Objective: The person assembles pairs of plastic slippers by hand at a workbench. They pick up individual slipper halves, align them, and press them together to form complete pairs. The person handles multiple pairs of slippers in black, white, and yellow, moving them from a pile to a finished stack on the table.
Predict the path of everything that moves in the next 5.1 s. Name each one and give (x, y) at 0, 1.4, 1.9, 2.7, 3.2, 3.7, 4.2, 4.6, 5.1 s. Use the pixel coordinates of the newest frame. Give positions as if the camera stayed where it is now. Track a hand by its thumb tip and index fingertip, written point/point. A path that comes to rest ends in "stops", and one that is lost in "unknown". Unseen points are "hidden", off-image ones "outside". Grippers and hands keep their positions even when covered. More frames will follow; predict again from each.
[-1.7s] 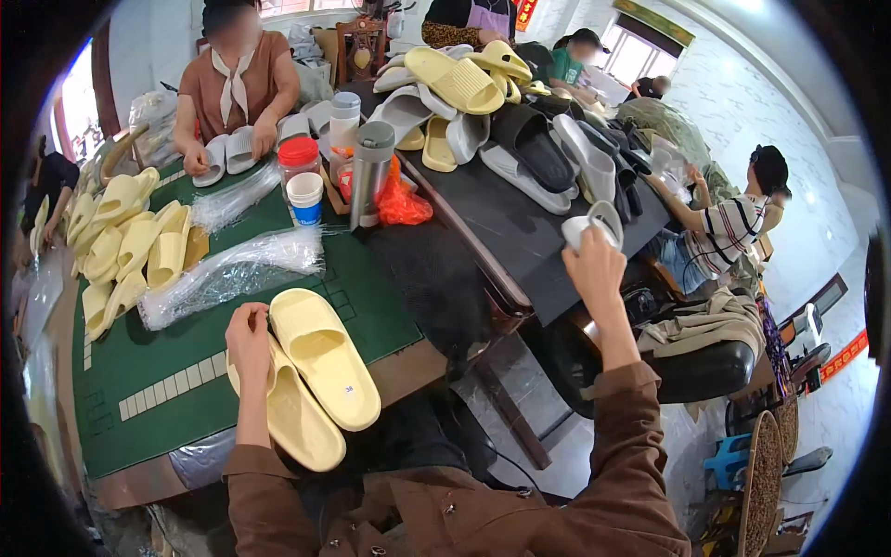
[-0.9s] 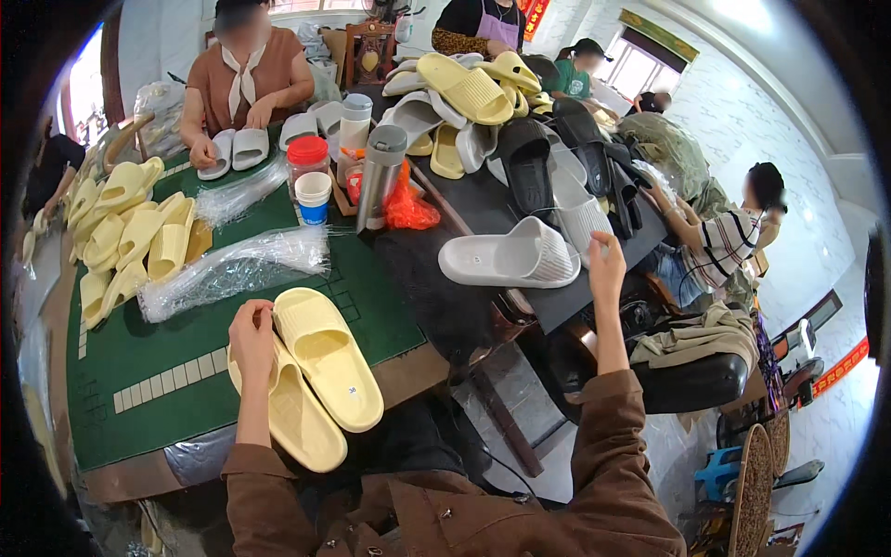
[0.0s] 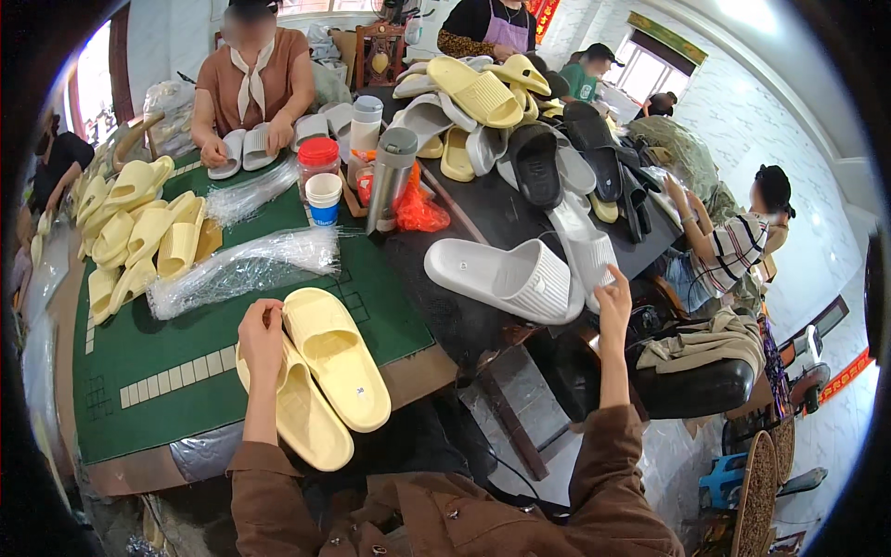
pair of yellow slippers: (319, 373) (302, 370) (206, 392) (93, 427) stops
light grey slipper: (504, 278) (493, 273) (534, 321) (289, 445) (286, 405) (292, 418) (302, 420) (327, 395) (328, 387)
light grey slipper: (585, 248) (543, 229) (569, 263) (303, 344) (265, 340) (259, 367) (259, 389) (287, 400) (292, 400)
left hand: (273, 311)/(276, 307) (341, 402)/(323, 369) (222, 402)/(207, 386) (156, 402)/(148, 385) (285, 407)/(258, 361) (298, 409)/(269, 382) (299, 403)/(277, 390) (329, 384)/(317, 394) (336, 381)/(320, 391)
right hand: (596, 288)/(607, 267) (577, 280)/(576, 268) (621, 320)/(617, 306) (393, 343)/(374, 337) (352, 309)/(333, 291) (393, 300)/(375, 293) (339, 261)/(322, 247) (282, 124)/(245, 95) (384, 253)/(381, 249)

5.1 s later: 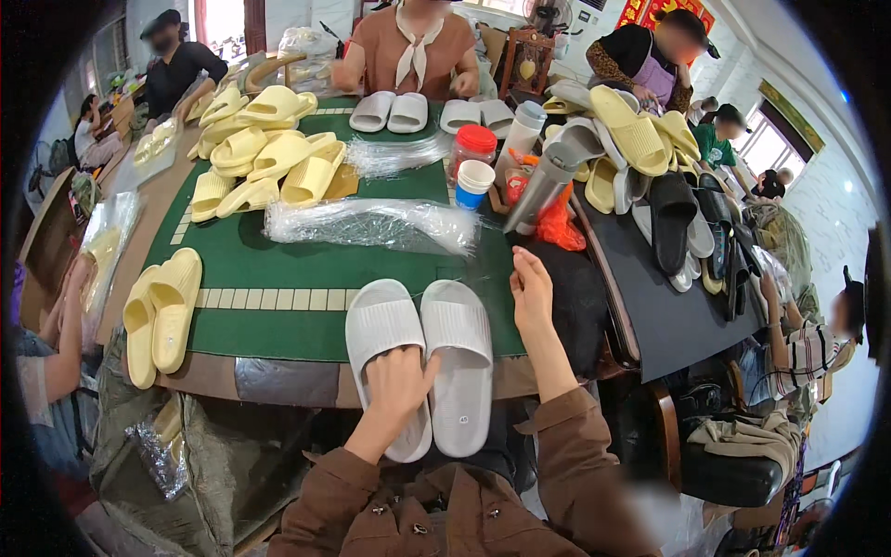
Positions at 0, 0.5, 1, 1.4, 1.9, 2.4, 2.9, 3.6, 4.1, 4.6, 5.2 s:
thin clear plastic tie: hidden (458, 259) (369, 259) (441, 284) (407, 378) (439, 373) (405, 349) (431, 323) hidden hidden hidden
left hand: (436, 356)/(414, 359) (438, 356)/(414, 361) (447, 344)/(418, 345) (413, 325)/(408, 308) (352, 331)/(369, 326) (426, 416)/(442, 421) (399, 398)/(411, 394) (438, 373)/(403, 320) (455, 379)/(420, 325) (457, 370)/(419, 325) (446, 353)/(418, 327)
right hand: (519, 254)/(516, 249) (476, 259)/(479, 259) (468, 256)/(469, 256) (470, 279)/(474, 276) (454, 444)/(454, 443) (454, 349)/(458, 347) (460, 369)/(458, 361) (445, 357)/(450, 338) (442, 332)/(440, 338) stops

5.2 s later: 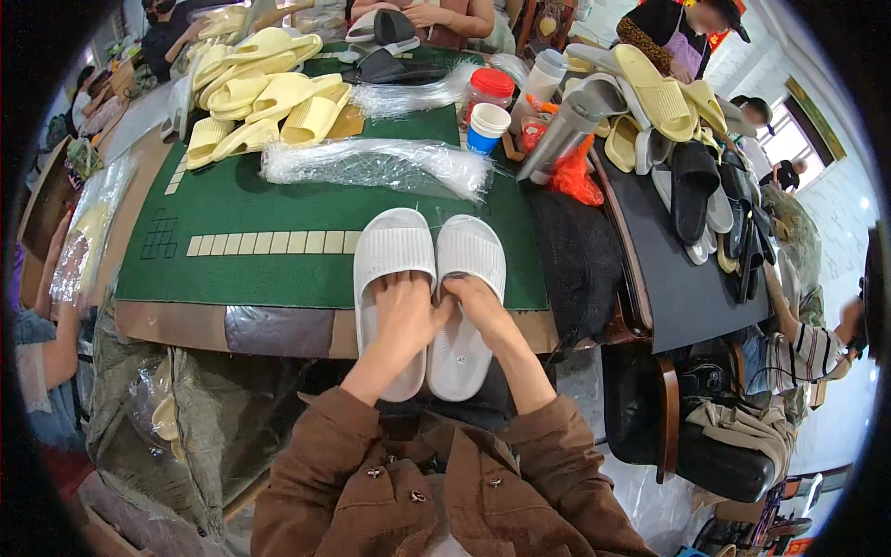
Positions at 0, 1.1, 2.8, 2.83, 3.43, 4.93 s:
left hand: (449, 304)/(421, 275) (449, 294)/(425, 288) (425, 215)/(423, 214) (425, 216)/(423, 215) (426, 215)/(426, 210) (415, 220)/(414, 190)
right hand: (447, 281)/(438, 292) (429, 200)/(425, 200) (441, 209)/(437, 203) (441, 210)/(437, 203) (439, 213)/(434, 206) (663, 235)/(659, 225)

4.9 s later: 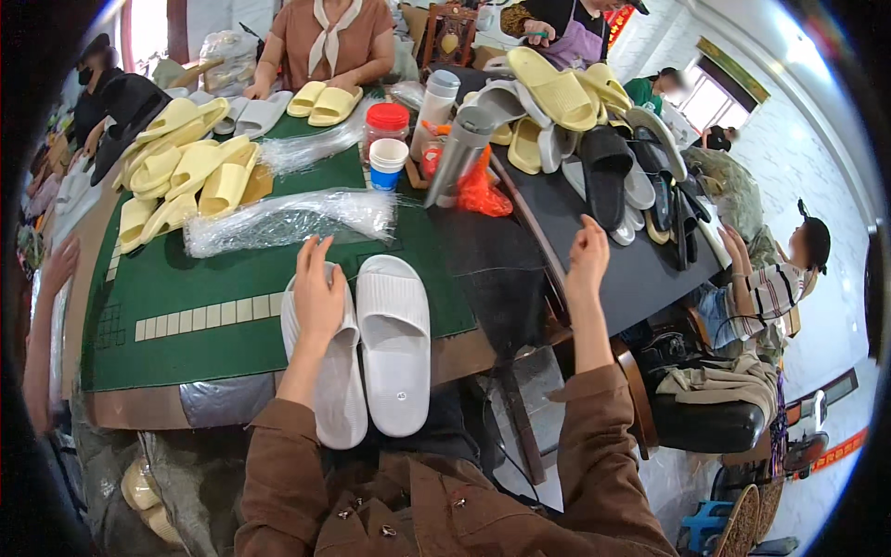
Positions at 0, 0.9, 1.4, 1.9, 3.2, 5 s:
light grey slipper: (394, 343) (394, 343) (378, 343) (149, 334) stops
light grey slipper: (329, 356) (329, 356) (304, 342) (116, 356) (115, 366) (115, 366)
pair of black slippers: (615, 174) (615, 249) (580, 266) (589, 255) (571, 258) (323, 345)
left hand: (333, 269)/(327, 241) (341, 302)/(352, 279) (364, 358)/(347, 321) (133, 339)/(129, 320) (277, 365)/(273, 342) (356, 364)/(320, 312)
right hand: (584, 226)/(579, 217) (652, 293)/(645, 291) (626, 298)/(629, 288) (633, 265)/(635, 262) (583, 257)/(581, 223) (431, 337)/(408, 305)

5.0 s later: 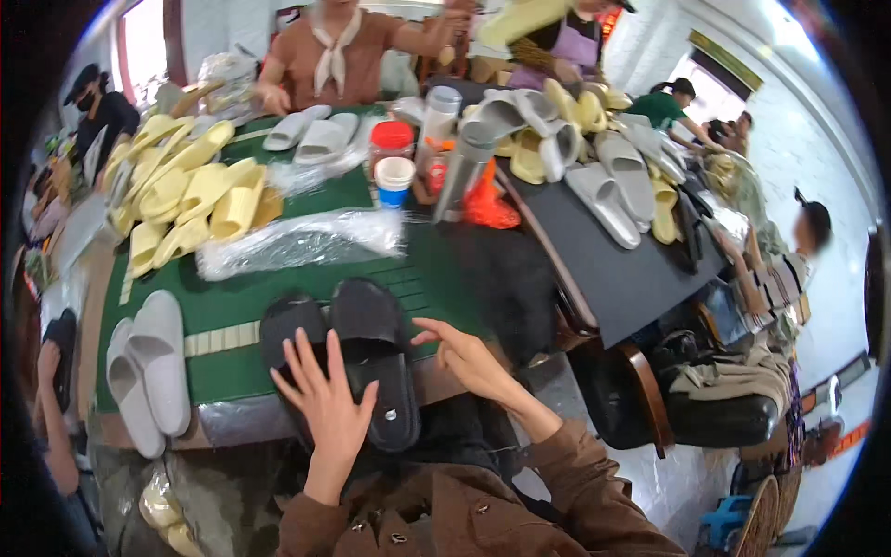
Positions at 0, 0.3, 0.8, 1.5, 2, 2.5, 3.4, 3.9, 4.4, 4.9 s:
pair of black slippers: (341, 362) (343, 361) (343, 361) (343, 361) (343, 361) (343, 361) (318, 368) (203, 357) (190, 361) (190, 361)
light grey slipper: (626, 175) (626, 175) (626, 175) (588, 252) (581, 244) (577, 259) (378, 343) (344, 357) (306, 353) (315, 361)
light grey slipper: (603, 203) (603, 203) (603, 204) (612, 223) (608, 214) (601, 232) (403, 308) (377, 337) (338, 361) (338, 361)
left hand: (375, 379)/(338, 330) (365, 384)/(352, 337) (356, 388)/(350, 346) unknown
right hand: (447, 350)/(423, 319) (610, 255)/(600, 241) (613, 241)/(642, 232) (625, 306)/(646, 280) (591, 235)/(620, 207) (602, 249)/(615, 254) (416, 324)/(431, 319) (375, 329)/(388, 324) (394, 335)/(371, 314) (444, 131)/(431, 109)

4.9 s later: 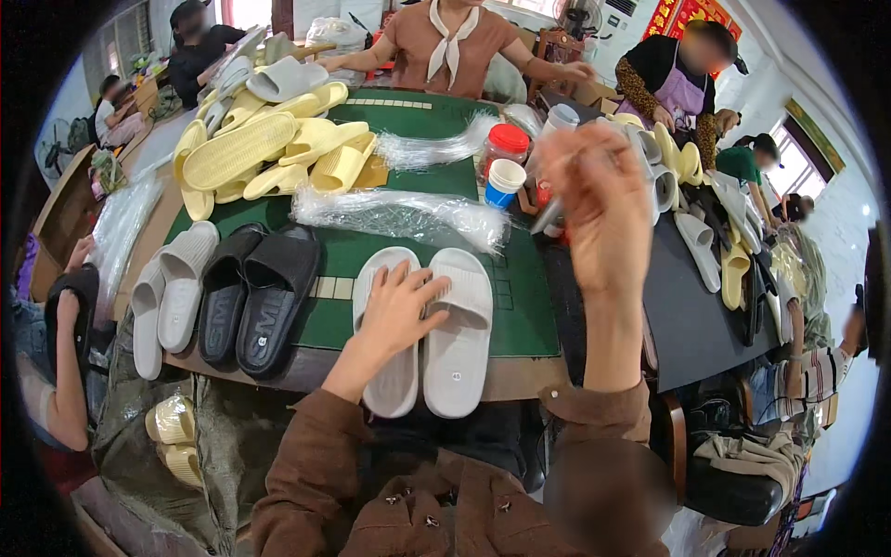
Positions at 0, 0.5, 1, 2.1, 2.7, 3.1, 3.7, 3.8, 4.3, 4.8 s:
thin clear plastic tie: hidden (455, 273) (413, 320) (409, 341) hidden hidden hidden hidden (444, 271) (436, 265)
left hand: (442, 317)/(444, 283) (451, 313)/(445, 288) (370, 266)/(386, 252) (371, 373)/(379, 362) (409, 363)/(397, 335) (457, 371)/(422, 311) (443, 335)/(422, 314) (444, 334)/(422, 314) (450, 335)/(423, 320) (446, 338)/(424, 322)
right hand: (594, 155)/(583, 131) (496, 259)/(487, 254) (461, 322)/(447, 318) (463, 363)/(462, 331) (451, 347)/(457, 331) (444, 322)/(446, 321) (447, 324)/(449, 326) (446, 330)/(449, 324) (458, 273)/(454, 264) (441, 259)/(440, 256)

